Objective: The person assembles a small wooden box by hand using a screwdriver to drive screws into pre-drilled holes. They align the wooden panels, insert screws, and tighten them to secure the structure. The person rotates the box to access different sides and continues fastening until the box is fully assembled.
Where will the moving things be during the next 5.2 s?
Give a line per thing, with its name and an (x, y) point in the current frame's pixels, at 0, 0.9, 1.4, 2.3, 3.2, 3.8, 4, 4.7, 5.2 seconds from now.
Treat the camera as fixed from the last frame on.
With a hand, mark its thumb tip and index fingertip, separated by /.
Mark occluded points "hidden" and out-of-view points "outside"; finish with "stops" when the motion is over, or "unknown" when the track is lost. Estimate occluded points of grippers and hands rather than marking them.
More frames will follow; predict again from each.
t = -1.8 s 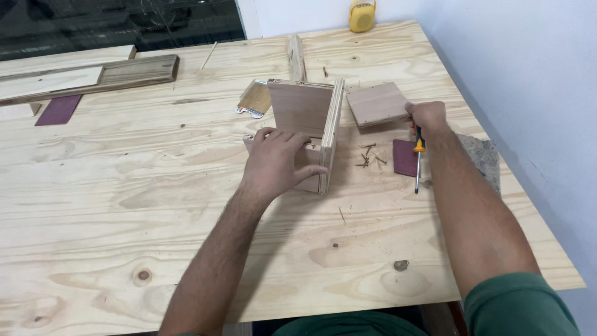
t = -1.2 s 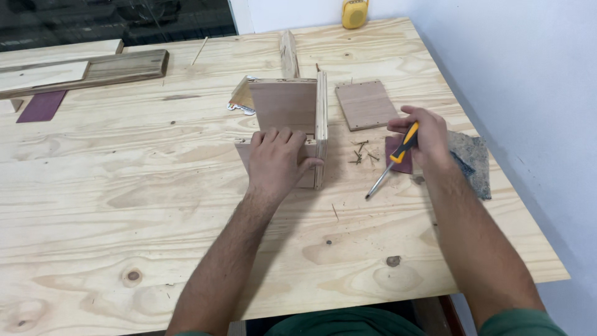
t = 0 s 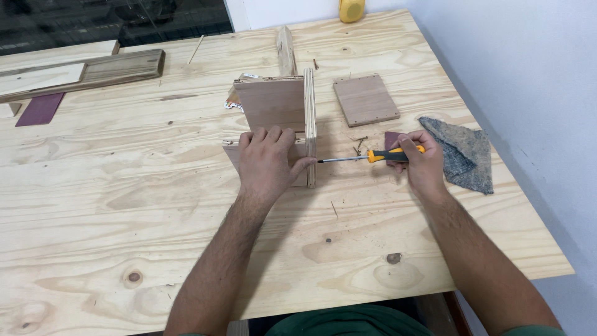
yellow and black screwdriver: (375, 156) (375, 155) (375, 156) (376, 158) (378, 155) (377, 155) (376, 159) (388, 136) (380, 138)
left hand: (311, 164)/(291, 144) (311, 165)/(290, 147) (313, 163)/(290, 146) (313, 164)/(290, 147) (313, 164)/(290, 145) (322, 152)/(290, 147) (326, 146)/(300, 145) (293, 154)/(279, 152) (297, 155)/(283, 156)
right hand: (402, 137)/(403, 141) (400, 152)/(402, 141) (409, 140)/(393, 146) (415, 142)/(403, 141) (406, 158)/(409, 137) (404, 158)/(405, 137) (409, 146)/(402, 139) (417, 136)/(425, 133) (406, 139)/(415, 136)

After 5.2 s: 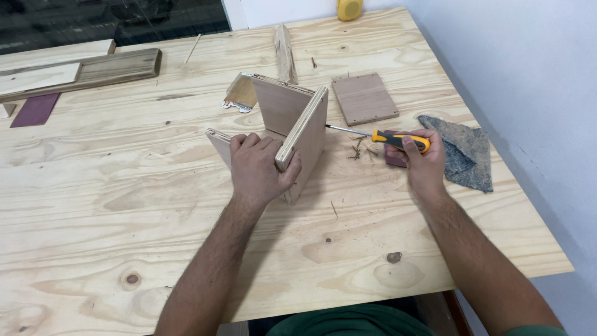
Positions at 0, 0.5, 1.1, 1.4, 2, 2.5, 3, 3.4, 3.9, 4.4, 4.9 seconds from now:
yellow and black screwdriver: (380, 136) (374, 136) (374, 140) (375, 137) (377, 134) (375, 139) (400, 131) (393, 139) stops
small brass screw: (326, 126) (322, 124) (322, 124) (323, 124) (323, 123) (323, 123) (320, 124) (320, 124) (320, 124) (322, 125) (339, 137)
right hand: (406, 138)/(415, 134) (400, 145)/(403, 127) (414, 138)/(408, 132) (414, 136)/(406, 132) (397, 150)/(406, 130) (399, 139)/(393, 131) (421, 150)/(416, 135) (371, 140)/(367, 131) (325, 121)/(322, 129) (324, 128)/(328, 120) (343, 139)/(346, 138)

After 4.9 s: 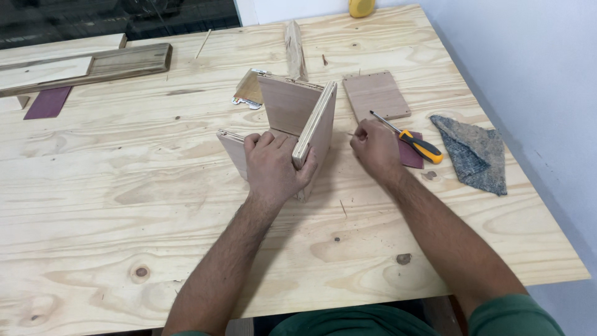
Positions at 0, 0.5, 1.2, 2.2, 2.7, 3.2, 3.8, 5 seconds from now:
partly assembled plywood box: (287, 133) (286, 133) (286, 133) (287, 139) (291, 136) (269, 173) (266, 165) (296, 136)
yellow and black screwdriver: (407, 136) (407, 136) (407, 136) (407, 136) (407, 136) (407, 136) (407, 136) (422, 122)
left hand: (311, 149)/(298, 150) (319, 148)/(306, 149) (319, 149)/(306, 148) (240, 133)/(239, 126) (240, 127)/(241, 110) (257, 209)/(230, 199) (266, 189)/(240, 188) (330, 142)/(305, 149)
right hand: (354, 137)/(357, 136) (319, 172)/(319, 188) (339, 175)/(342, 180) (277, 157)/(302, 150) (362, 95)/(350, 117) (320, 116)/(313, 139) (329, 157)/(322, 142) (437, 129)/(452, 120)

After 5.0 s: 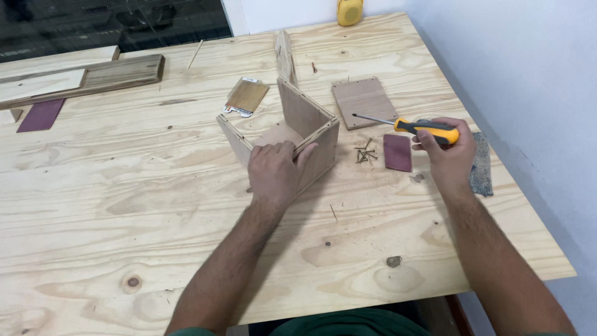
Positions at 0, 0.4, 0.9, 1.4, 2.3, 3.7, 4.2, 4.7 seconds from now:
partly assembled plywood box: (283, 142) (273, 143) (271, 150) stops
yellow and black screwdriver: (405, 126) (391, 118) (381, 117) (379, 115) (380, 116) (383, 115) (383, 123) (383, 120)
left hand: (316, 148)/(292, 154) (303, 140)/(298, 133) (308, 150)/(303, 133) (316, 134)/(306, 106) stops
right hand: (420, 132)/(435, 123) (423, 114)/(435, 111) (413, 113)/(423, 110) (407, 113)/(418, 106) (419, 114)/(414, 98) (406, 131)/(422, 103) (419, 119)/(417, 115) (433, 116)/(420, 110)

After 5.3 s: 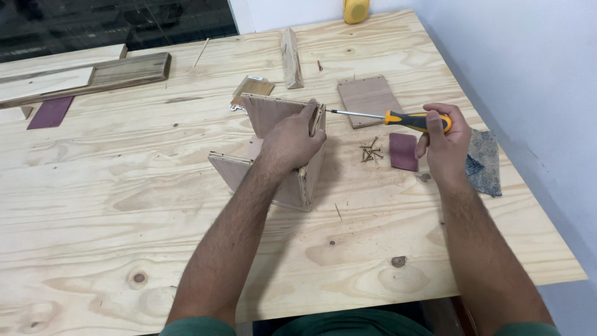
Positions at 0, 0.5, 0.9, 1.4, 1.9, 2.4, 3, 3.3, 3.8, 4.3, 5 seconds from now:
yellow and black screwdriver: (392, 118) (394, 114) (394, 114) (394, 116) (401, 134) (366, 190) (365, 192) (365, 192) (365, 192) (372, 178) (379, 131)
small brass screw: (329, 110) (330, 110) (330, 110) (331, 110) (330, 111) (330, 111) (330, 110) (329, 110) (367, 141) hidden hidden
left hand: (320, 131)/(313, 103) (321, 131)/(314, 103) (321, 130)/(314, 103) (321, 131)/(314, 104) (319, 132)/(313, 99) (321, 131)/(314, 103) (321, 130)/(315, 102) (321, 130)/(315, 102) (320, 131)/(314, 103) (323, 124)/(316, 98) (326, 117)/(315, 100)
right hand: (433, 116)/(428, 109) (415, 128)/(433, 101) (425, 119)/(434, 95) (424, 117)/(430, 108) (423, 140)/(422, 126) (375, 200)/(371, 183) (333, 115)/(332, 112) (330, 108)/(326, 119) (364, 149)/(365, 139) (388, 188)/(388, 174) (405, 126)/(417, 124)

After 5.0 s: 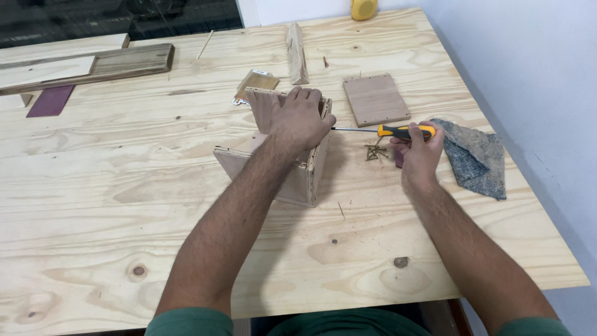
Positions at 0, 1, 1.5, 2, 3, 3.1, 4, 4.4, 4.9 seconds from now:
left hand: (331, 116)/(320, 97) (332, 116)/(322, 94) (332, 116)/(323, 93) (320, 99)/(323, 96) (316, 102)/(323, 100) stops
right hand: (410, 127)/(423, 125) (425, 130)/(400, 138) (403, 145)/(405, 134) (404, 146)/(408, 135) (420, 135)/(405, 134) (416, 135)/(404, 134) (409, 141)/(414, 134) (412, 136)/(414, 129) (410, 138)/(419, 128)

